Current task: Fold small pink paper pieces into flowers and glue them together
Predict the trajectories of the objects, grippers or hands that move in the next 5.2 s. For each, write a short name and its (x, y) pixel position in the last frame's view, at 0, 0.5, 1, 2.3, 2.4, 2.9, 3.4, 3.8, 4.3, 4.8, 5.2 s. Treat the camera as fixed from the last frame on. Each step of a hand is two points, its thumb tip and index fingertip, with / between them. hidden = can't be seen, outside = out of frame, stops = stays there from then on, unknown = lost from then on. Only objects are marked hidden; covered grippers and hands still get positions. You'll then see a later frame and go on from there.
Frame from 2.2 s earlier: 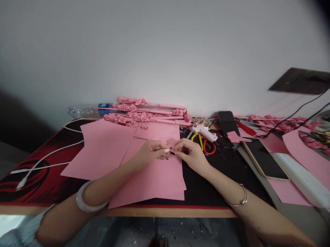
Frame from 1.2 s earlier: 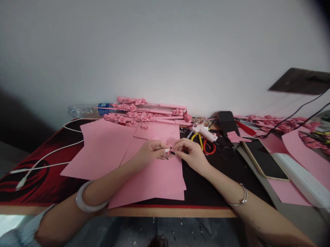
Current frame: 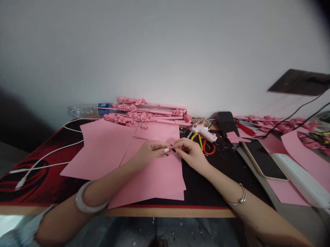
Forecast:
small pink paper flower: (170, 148) (169, 148) (169, 148) (170, 154) (170, 154) (171, 156) (171, 153) (171, 149) (169, 152) stops
left hand: (170, 151)/(172, 147) (170, 151)/(169, 146) (170, 152)/(168, 146) (171, 158)/(167, 152) (171, 158)/(167, 151) (171, 160)/(168, 155) (171, 157)/(170, 151) (169, 152)/(171, 149) (171, 157)/(170, 147) stops
right hand: (176, 149)/(172, 148) (177, 148)/(173, 149) (177, 147)/(174, 149) (170, 152)/(175, 155) (170, 152)/(175, 154) (171, 154)/(174, 158) (173, 148)/(176, 153) (176, 144)/(175, 149) (172, 153)/(172, 153) (172, 153)/(175, 156) (171, 152)/(176, 155)

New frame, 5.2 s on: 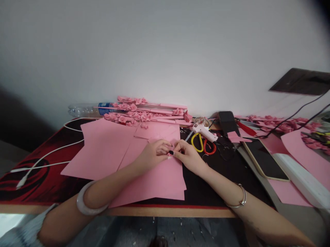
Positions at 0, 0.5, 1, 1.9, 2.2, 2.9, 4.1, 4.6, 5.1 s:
right hand: (172, 152)/(176, 155) (171, 151)/(176, 154) (170, 152)/(175, 155) (174, 146)/(175, 147) (173, 152)/(173, 153) (171, 152)/(176, 155) (177, 142)/(178, 149) (175, 148)/(175, 151) (173, 154)/(176, 157)

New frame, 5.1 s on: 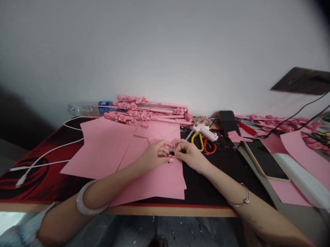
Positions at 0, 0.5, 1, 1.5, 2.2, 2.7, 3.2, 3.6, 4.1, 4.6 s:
small pink paper flower: (172, 155) (172, 156) (171, 153) (171, 155) (170, 154) (169, 154) (169, 152) (168, 148) (166, 143) (159, 133)
left hand: (173, 160)/(172, 149) (173, 160)/(172, 150) (174, 157)/(170, 147) (173, 158)/(171, 148) (173, 157)/(170, 146) (174, 156)/(170, 145) (172, 150)/(171, 145) (167, 139)/(170, 142) (163, 136)/(165, 137) (155, 132)/(156, 128)
right hand: (173, 153)/(177, 157) (171, 154)/(176, 156) (174, 149)/(178, 155) (174, 154)/(175, 159) (183, 140)/(185, 145) (182, 142)/(185, 145) (182, 141)/(185, 144) (183, 140)/(188, 148) (181, 142)/(183, 146) (184, 140)/(188, 147)

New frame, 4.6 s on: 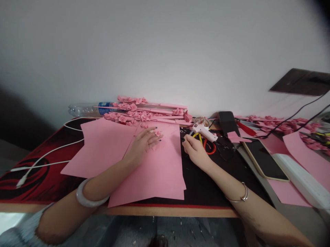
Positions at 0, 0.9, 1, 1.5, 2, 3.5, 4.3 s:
small pink paper flower: (158, 134) (143, 127) stops
small pink paper square: hidden hidden hidden (160, 144) (160, 144) (171, 143) (170, 147)
left hand: (154, 132)/(155, 129) (157, 138)/(159, 133) (161, 145)/(162, 138) (160, 148)/(164, 140) (163, 148)/(167, 141) (164, 143)/(166, 146) (169, 148)/(169, 141)
right hand: (183, 140)/(188, 147) (182, 142)/(187, 148) (182, 141)/(190, 149) (189, 138)/(186, 128) (187, 140)/(180, 133) (179, 141)/(176, 138) (178, 145)/(175, 142)

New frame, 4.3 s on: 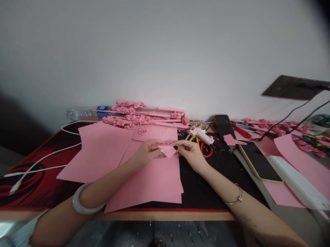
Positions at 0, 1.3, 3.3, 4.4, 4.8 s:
small pink paper square: (168, 150) (167, 157) hidden hidden hidden
left hand: (166, 151)/(167, 144) (165, 154)/(166, 159) unknown
right hand: (176, 148)/(173, 145) (172, 155)/(169, 156) unknown

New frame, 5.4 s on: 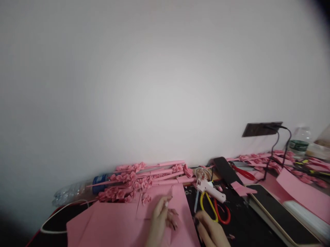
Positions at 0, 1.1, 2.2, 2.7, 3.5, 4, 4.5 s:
small pink paper square: (170, 197) (175, 201) (175, 204) (172, 204) (169, 205) (167, 207) (169, 202)
left hand: (170, 200)/(171, 199) (172, 203)/(173, 201) (178, 219)/(179, 209) (171, 205)/(173, 210) (169, 201)/(169, 209) (164, 196)/(167, 204) (172, 204)/(170, 212)

